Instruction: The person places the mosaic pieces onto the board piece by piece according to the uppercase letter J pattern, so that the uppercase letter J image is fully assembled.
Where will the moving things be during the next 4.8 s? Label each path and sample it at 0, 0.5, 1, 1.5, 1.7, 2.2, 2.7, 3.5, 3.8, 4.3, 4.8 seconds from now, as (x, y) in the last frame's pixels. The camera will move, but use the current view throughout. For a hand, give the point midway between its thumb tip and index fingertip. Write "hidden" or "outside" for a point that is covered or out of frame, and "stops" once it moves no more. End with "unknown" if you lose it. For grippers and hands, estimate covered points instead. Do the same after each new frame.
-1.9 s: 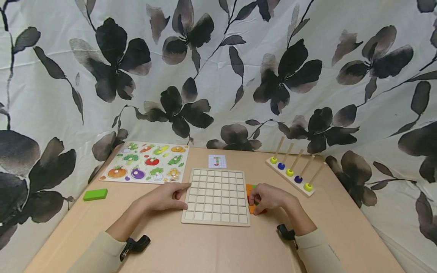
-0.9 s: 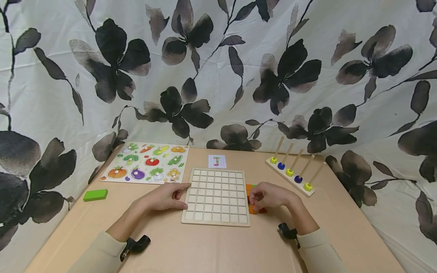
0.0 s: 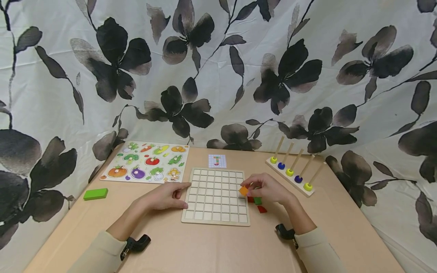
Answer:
orange square mosaic tile: (244, 191) (234, 176) (221, 168) (210, 163) (210, 166) (211, 170) (210, 176) stops
right hand: (243, 191) (234, 179) (220, 170) (209, 166) (209, 167) (210, 171) (209, 178) stops

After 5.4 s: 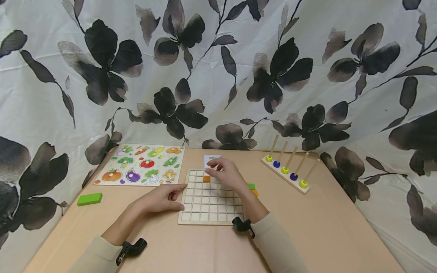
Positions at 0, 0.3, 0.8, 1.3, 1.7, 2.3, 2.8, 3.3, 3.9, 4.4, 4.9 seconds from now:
green square mosaic tile: (252, 187) (252, 187) (252, 187) (252, 187) (252, 187) (252, 187) (250, 186) (250, 185) (252, 183) (252, 181) (246, 177)
right hand: (205, 169) (208, 170) (235, 164) (241, 167) (243, 173) (248, 182) (248, 186) (248, 187) (249, 185) (250, 179) (246, 174)

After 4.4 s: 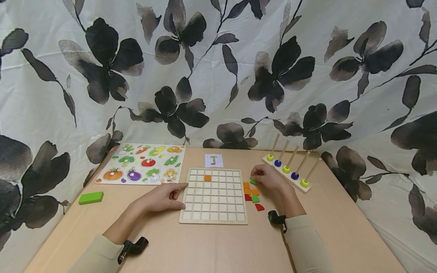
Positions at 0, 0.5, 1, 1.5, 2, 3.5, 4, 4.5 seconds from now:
green square mosaic tile: (253, 180) (248, 176) (240, 170) (230, 167) (221, 161) (215, 177) stops
right hand: (252, 178) (247, 173) (241, 170) (231, 168) (222, 161) (214, 178) stops

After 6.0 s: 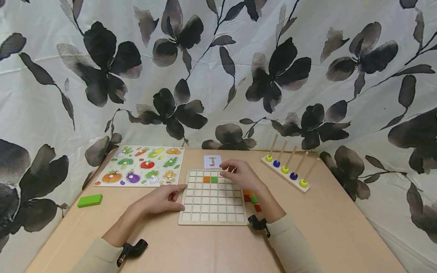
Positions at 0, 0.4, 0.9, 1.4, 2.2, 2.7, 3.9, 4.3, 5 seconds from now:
right hand: (218, 171) (228, 168) (234, 170) (240, 176) (243, 185) stops

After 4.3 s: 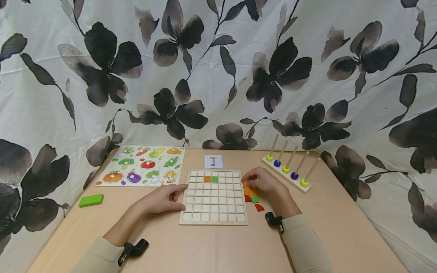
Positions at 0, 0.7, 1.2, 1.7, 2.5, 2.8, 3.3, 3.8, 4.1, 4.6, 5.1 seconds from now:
orange square mosaic tile: (245, 184) (246, 183) (246, 181) (243, 177) (233, 177) (230, 175) (226, 174) (223, 178) stops
right hand: (243, 184) (244, 182) (245, 180) (243, 177) (233, 177) (230, 176) (225, 176) (222, 180) stops

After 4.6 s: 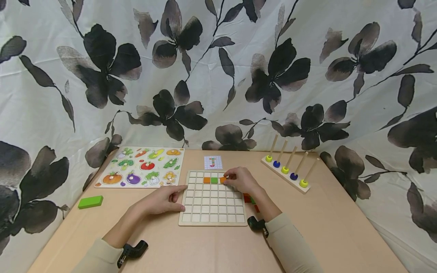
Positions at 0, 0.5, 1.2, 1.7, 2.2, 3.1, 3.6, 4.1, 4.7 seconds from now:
right hand: (222, 180) (221, 181) (221, 181) (221, 180) (225, 175) (243, 176) (247, 180) (250, 186) (252, 193)

